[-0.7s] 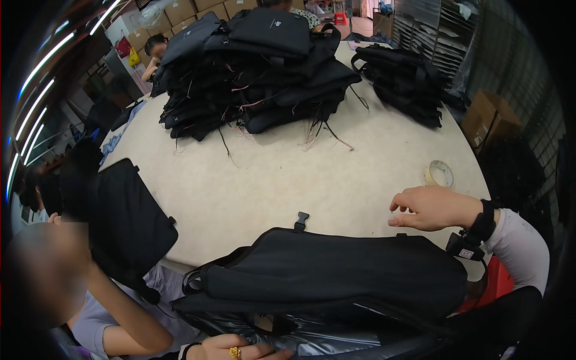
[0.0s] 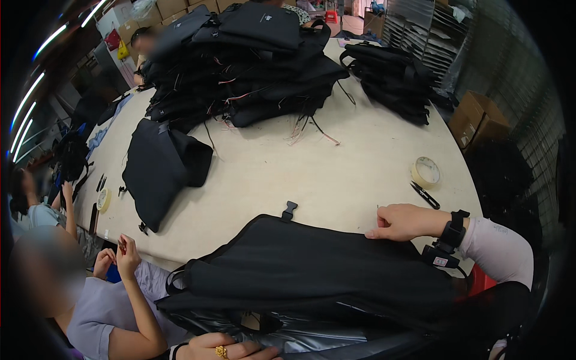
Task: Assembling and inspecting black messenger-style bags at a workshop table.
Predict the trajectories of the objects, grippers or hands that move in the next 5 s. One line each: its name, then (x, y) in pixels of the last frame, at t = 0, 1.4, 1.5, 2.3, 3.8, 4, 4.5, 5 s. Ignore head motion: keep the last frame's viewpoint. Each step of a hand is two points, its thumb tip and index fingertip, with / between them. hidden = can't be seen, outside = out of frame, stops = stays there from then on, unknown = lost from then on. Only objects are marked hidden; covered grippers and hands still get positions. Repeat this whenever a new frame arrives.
black messenger bag with white logo: (306, 279) (312, 228) (313, 232) (225, 109) (292, 226) (290, 232) stops
black thread snips: (425, 195) (425, 195) (425, 195) (425, 195) (356, 240) (362, 257) (357, 239) (361, 253)
left hand: (261, 353)/(270, 342) (302, 303)/(318, 258) (304, 303)/(324, 258) (183, 188)/(202, 168) (229, 214)/(221, 183) (221, 228)/(216, 198) (304, 234)/(315, 207) (301, 233)/(290, 221)
right hand: (368, 241)/(383, 228) (401, 260)/(393, 261) (402, 260)/(393, 261) (461, 208)/(456, 205) (368, 237)/(373, 233) (363, 263)/(372, 245) (361, 232)/(353, 218) (362, 239)/(355, 231)

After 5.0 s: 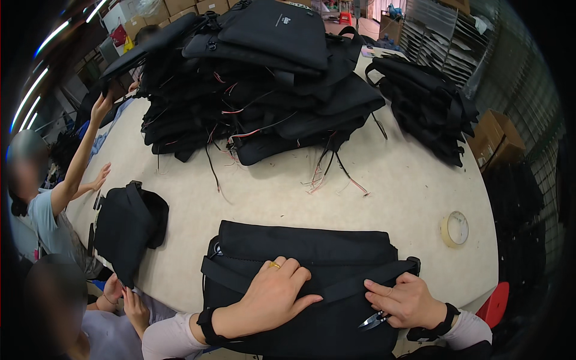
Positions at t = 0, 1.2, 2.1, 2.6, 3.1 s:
black messenger bag with white logo: (304, 288) (295, 288) (305, 287) (311, 290) (317, 290)
black thread snips: (375, 319) (438, 264) (416, 235) (423, 226) (393, 250)
left hand: (315, 301)/(304, 286) (311, 348)/(296, 334) (208, 221)/(197, 220) (213, 266)/(203, 253) (354, 250)/(348, 229)
right hand: (378, 304)/(372, 297) (426, 272)/(427, 256) (402, 243)/(410, 239) (406, 236)/(406, 244) (400, 256)/(393, 234)

